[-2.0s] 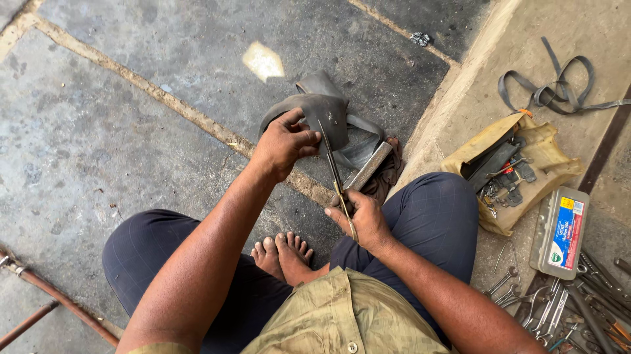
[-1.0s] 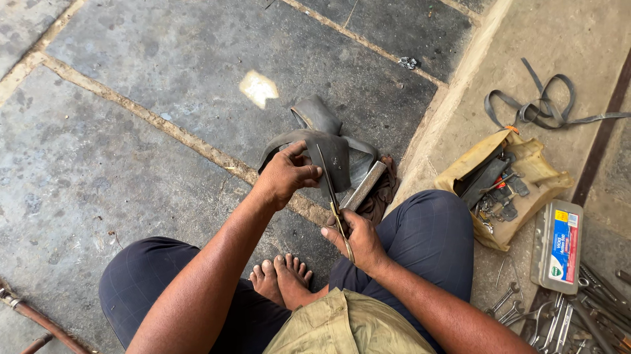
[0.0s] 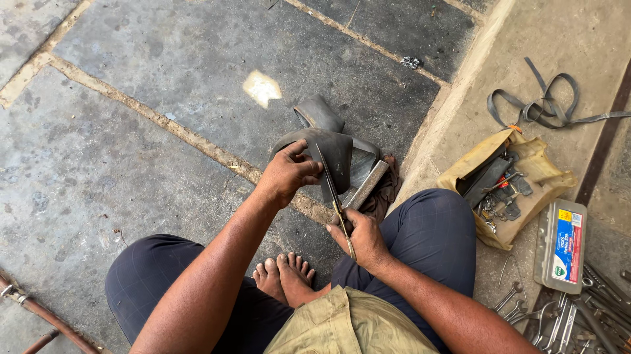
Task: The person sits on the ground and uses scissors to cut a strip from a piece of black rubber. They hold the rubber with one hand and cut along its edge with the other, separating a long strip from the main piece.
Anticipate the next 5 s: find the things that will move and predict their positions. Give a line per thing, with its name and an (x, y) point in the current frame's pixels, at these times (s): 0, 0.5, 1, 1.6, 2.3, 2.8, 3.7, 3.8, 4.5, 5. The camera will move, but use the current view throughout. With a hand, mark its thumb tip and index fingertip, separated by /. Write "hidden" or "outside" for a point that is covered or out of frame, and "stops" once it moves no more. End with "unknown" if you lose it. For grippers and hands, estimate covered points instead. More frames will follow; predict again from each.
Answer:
left hand: (318, 165)/(308, 142) (321, 168)/(320, 144) (307, 154)/(315, 150) (309, 152)/(316, 147) (301, 150)/(311, 136) (320, 156)/(321, 136) (320, 164)/(323, 142) (323, 165)/(324, 140) (323, 165)/(326, 144) (318, 160)/(323, 145)

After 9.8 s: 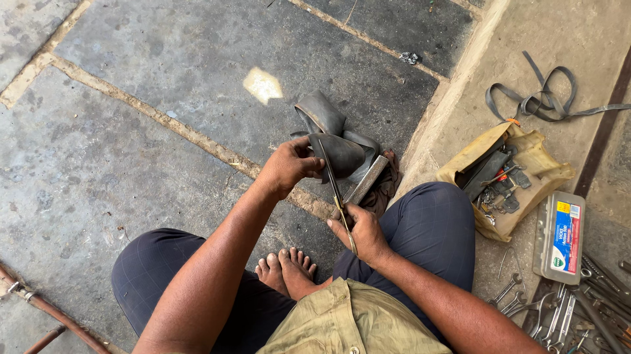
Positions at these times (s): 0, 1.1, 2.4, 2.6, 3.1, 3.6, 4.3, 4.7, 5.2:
left hand: (321, 162)/(323, 143) (321, 166)/(324, 143) (319, 161)/(323, 149) (322, 161)/(324, 143) (316, 154)/(320, 141) (317, 154)/(320, 143) (316, 150)/(319, 141) (323, 160)/(320, 140) (322, 163)/(322, 142)

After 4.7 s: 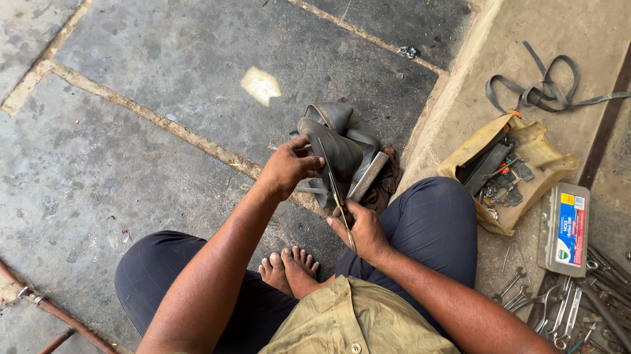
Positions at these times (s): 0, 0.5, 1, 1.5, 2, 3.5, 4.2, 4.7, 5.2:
left hand: (322, 159)/(319, 139) (321, 162)/(321, 141) (316, 151)/(320, 139) (318, 157)/(320, 142) (321, 159)/(322, 136) (313, 150)/(316, 138) (313, 151)/(317, 140) (317, 160)/(320, 139) (320, 162)/(323, 141)

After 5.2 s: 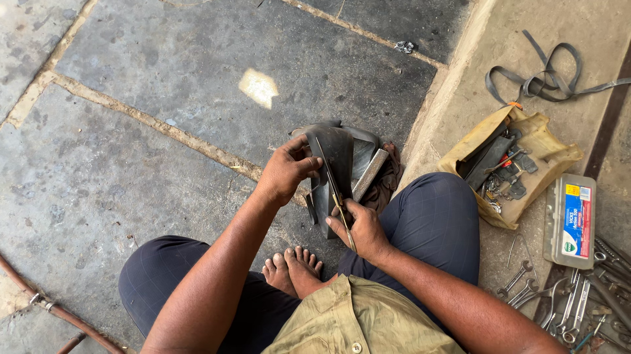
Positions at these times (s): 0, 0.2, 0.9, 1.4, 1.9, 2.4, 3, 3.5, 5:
left hand: (320, 162)/(323, 140) (317, 161)/(317, 138) (317, 161)/(315, 137) (320, 162)/(321, 142) (314, 158)/(317, 144) (313, 155)/(315, 139) (315, 159)/(315, 140) (319, 162)/(318, 139) (303, 155)/(306, 143)

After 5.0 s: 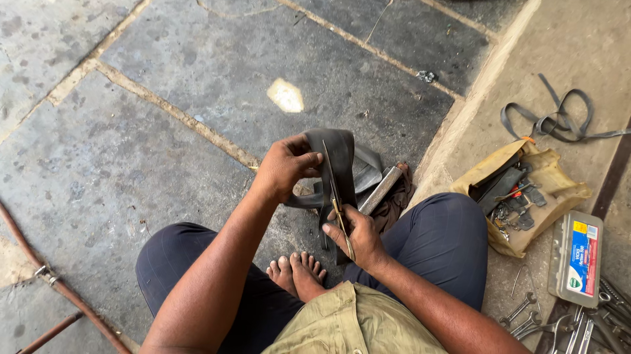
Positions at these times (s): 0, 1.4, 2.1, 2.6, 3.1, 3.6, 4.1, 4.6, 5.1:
left hand: (318, 156)/(322, 145) (320, 167)/(323, 150) (319, 164)/(321, 142) (318, 160)/(322, 145) (317, 158)/(320, 144) (320, 169)/(322, 146) (322, 173)/(324, 148) (323, 171)/(327, 156) (318, 167)/(322, 153)

